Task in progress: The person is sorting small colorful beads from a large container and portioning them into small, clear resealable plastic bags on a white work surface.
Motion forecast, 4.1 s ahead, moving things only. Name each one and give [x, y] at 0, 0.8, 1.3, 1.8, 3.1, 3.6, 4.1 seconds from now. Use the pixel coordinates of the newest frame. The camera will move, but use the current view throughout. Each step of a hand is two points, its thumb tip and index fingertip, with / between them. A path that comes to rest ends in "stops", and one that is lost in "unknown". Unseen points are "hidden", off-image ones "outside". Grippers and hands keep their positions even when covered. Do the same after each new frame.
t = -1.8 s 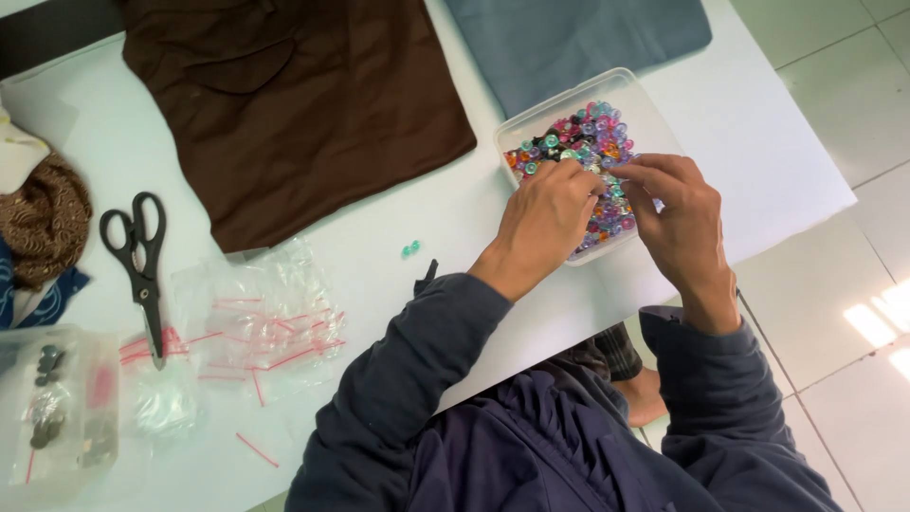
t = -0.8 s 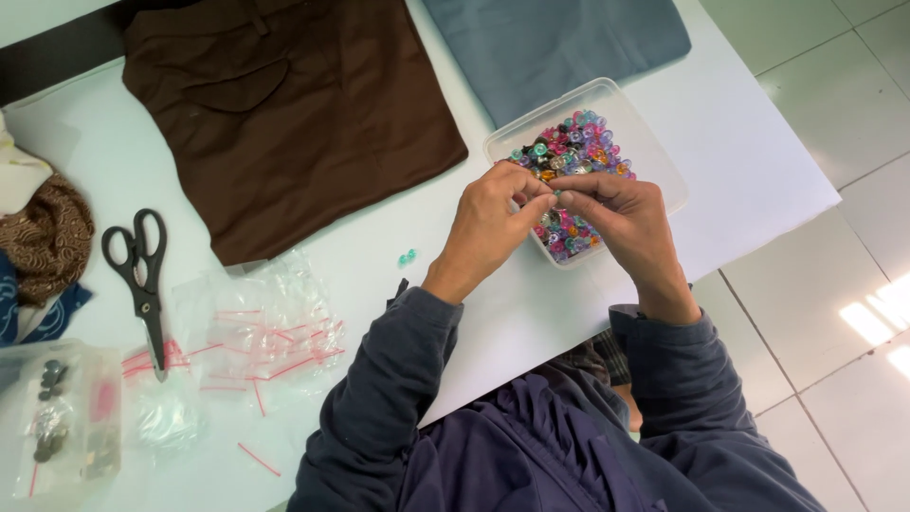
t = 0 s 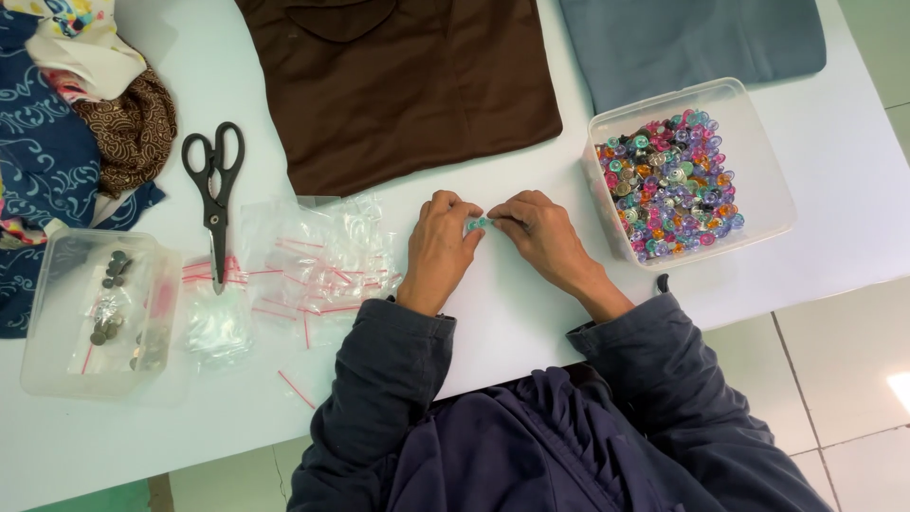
left hand: [476, 233]/[476, 216] [558, 197]/[566, 181] [677, 189]/[689, 181] [674, 197]/[672, 188] [484, 220]/[495, 203] [486, 226]/[481, 212] [495, 214]/[490, 198]
right hand: [500, 222]/[493, 216] [575, 229]/[567, 211] [713, 189]/[707, 175] [695, 192]/[693, 180] [511, 213]/[507, 202] [503, 211]/[494, 209] [517, 220]/[511, 212]

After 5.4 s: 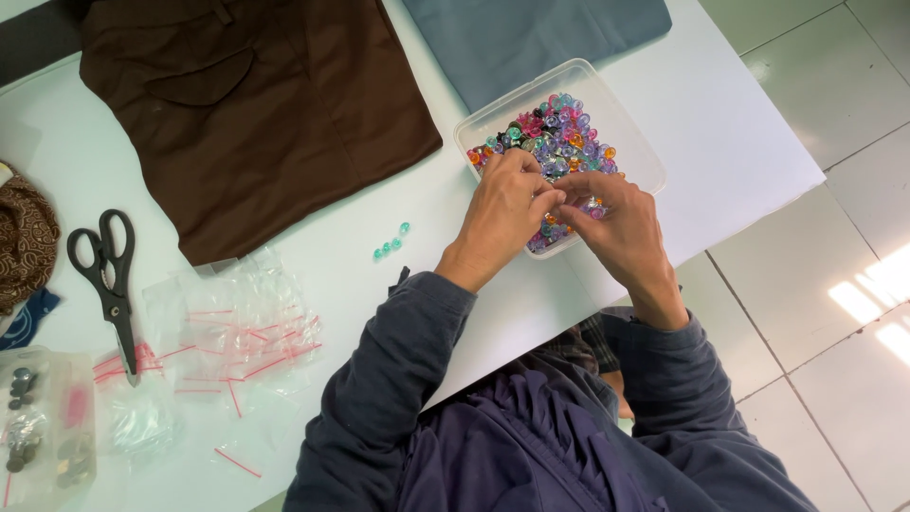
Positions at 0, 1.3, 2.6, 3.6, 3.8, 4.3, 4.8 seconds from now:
translucent teal bead: hidden hidden hidden hidden [540, 192] [431, 229] [398, 265]
left hand: [553, 195]/[546, 199] [379, 281]/[375, 275] [543, 210]/[544, 212] [552, 192]/[558, 180] [542, 196]/[544, 170] [423, 232]/[418, 187] [368, 278]/[368, 253]
right hand: [550, 206]/[554, 187] [395, 264]/[386, 255] [577, 191]/[569, 183] [553, 198]/[556, 183] [539, 197]/[539, 178] [437, 236]/[428, 220] [406, 267]/[396, 259]

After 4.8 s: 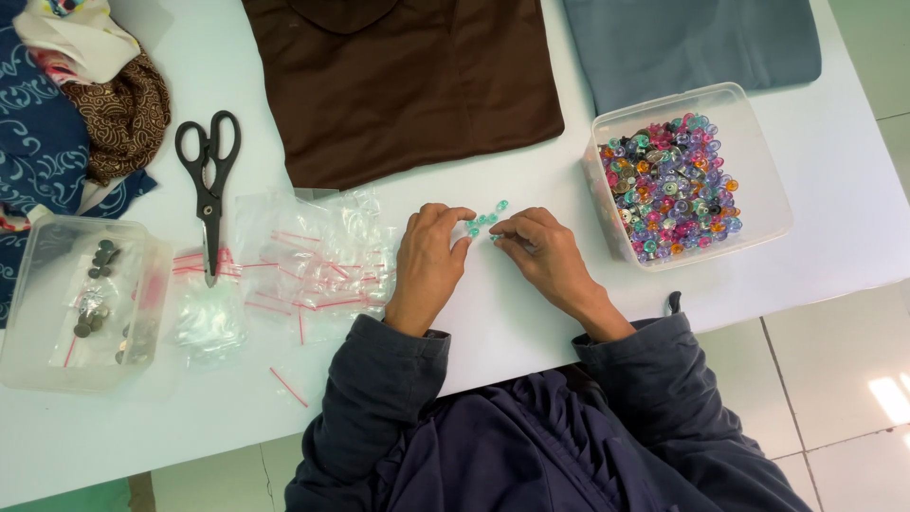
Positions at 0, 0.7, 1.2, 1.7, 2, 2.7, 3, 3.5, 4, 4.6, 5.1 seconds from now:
translucent teal bead: hidden hidden hidden hidden hidden hidden [544, 219] [502, 225] [499, 222] [499, 224] hidden
left hand: [462, 241]/[470, 217] [474, 242]/[468, 230] [527, 232]/[520, 225] [636, 237]/[640, 237] [643, 227]/[641, 224] [620, 209]/[617, 211] [534, 214]/[536, 219] [465, 238]/[458, 204] [470, 234]/[463, 209] [475, 234]/[469, 212] [450, 232]/[443, 205]
right hand: [502, 241]/[495, 231] [497, 231]/[491, 223] [536, 236]/[534, 222] [665, 239]/[666, 233] [665, 228]/[662, 216] [611, 217]/[621, 196] [546, 223]/[547, 212] [510, 227]/[509, 218] [511, 223]/[503, 212] [513, 211]/[499, 204] [483, 215]/[471, 209]

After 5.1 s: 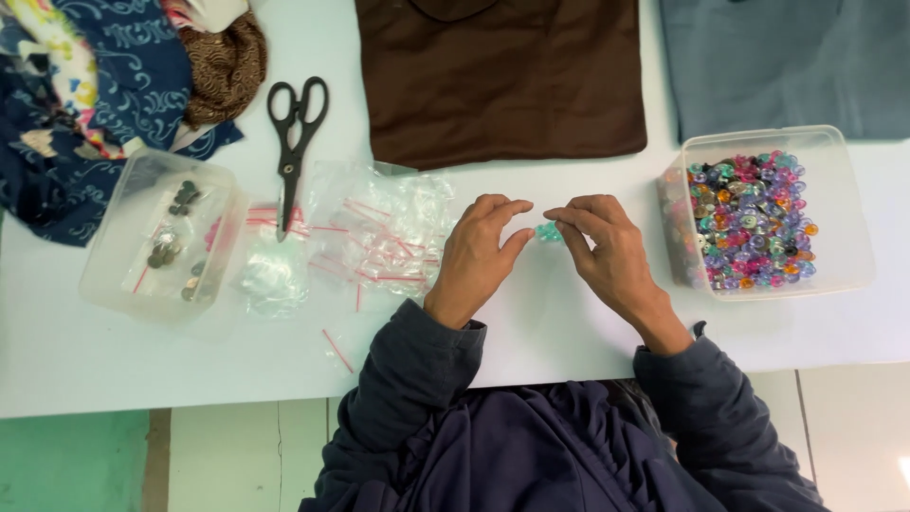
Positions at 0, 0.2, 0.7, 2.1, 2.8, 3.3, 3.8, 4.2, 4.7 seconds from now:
small clear zip bag with red seal: [354, 340] [354, 340] [344, 349] [497, 254] [532, 226] [517, 234] [522, 236] [524, 245] [509, 225]
left hand: [528, 232]/[525, 205] [475, 252]/[474, 228] [331, 375]/[311, 349] [493, 261]/[489, 257] [531, 216]/[530, 212] [541, 247]/[545, 204] [543, 241]/[545, 193] [548, 246]/[537, 219] [539, 216]/[519, 197]
right hand: [562, 222]/[551, 214] [519, 226]/[510, 221] [358, 356]/[347, 339] [544, 257]/[548, 236] [545, 221]/[545, 222] [541, 237]/[544, 242] [525, 242]/[532, 240] [526, 249]/[529, 240] [566, 207]/[570, 200]

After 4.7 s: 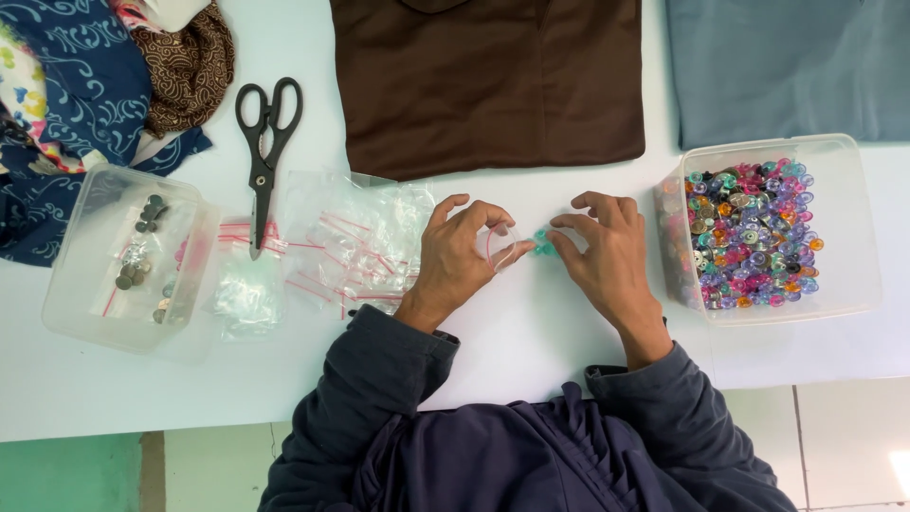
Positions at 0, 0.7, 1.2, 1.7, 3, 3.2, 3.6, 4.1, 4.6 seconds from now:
small clear zip bag with red seal: [498, 247] [509, 255] [469, 243] [510, 254] [483, 234] [493, 243] [499, 249] [484, 241] [511, 277]
left hand: [528, 245]/[506, 226] [537, 258]/[519, 234] [514, 229]/[483, 210] [533, 254]/[519, 234] [522, 259]/[490, 207] [530, 269]/[502, 216] [526, 275]/[510, 223] [517, 265]/[492, 207] [546, 306]/[535, 252]
right hand: [557, 231]/[561, 224] [530, 253]/[532, 240] [536, 233]/[555, 234] [522, 253]/[532, 240] [574, 255]/[562, 241] [569, 252]/[563, 235] [522, 249]/[516, 233] [523, 259]/[529, 247] [527, 270]/[524, 264]

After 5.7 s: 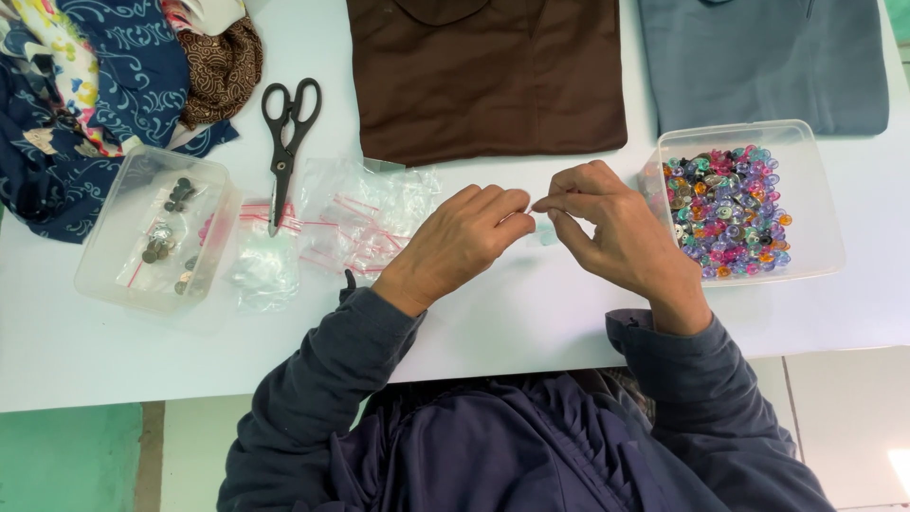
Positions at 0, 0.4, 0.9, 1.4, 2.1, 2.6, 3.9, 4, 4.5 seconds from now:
small clear zip bag with red seal: [532, 226] [514, 237] [506, 239] [507, 244] [506, 235] [526, 217] [510, 214] [518, 205] [499, 217]
left hand: [517, 220]/[519, 226] [491, 228]/[485, 238] [486, 228]/[486, 226] [495, 233]/[500, 236] [492, 226]/[488, 234] [515, 230]/[514, 238] [490, 216]/[504, 222] [488, 208]/[503, 210] [483, 222]/[497, 223]
right hand: [551, 213]/[545, 211] [545, 216]/[536, 206] [545, 202]/[549, 193] [515, 210]/[516, 204] [528, 228]/[514, 208] [560, 215]/[525, 192] [551, 200]/[545, 185] [552, 218]/[544, 202] [558, 223]/[550, 209]

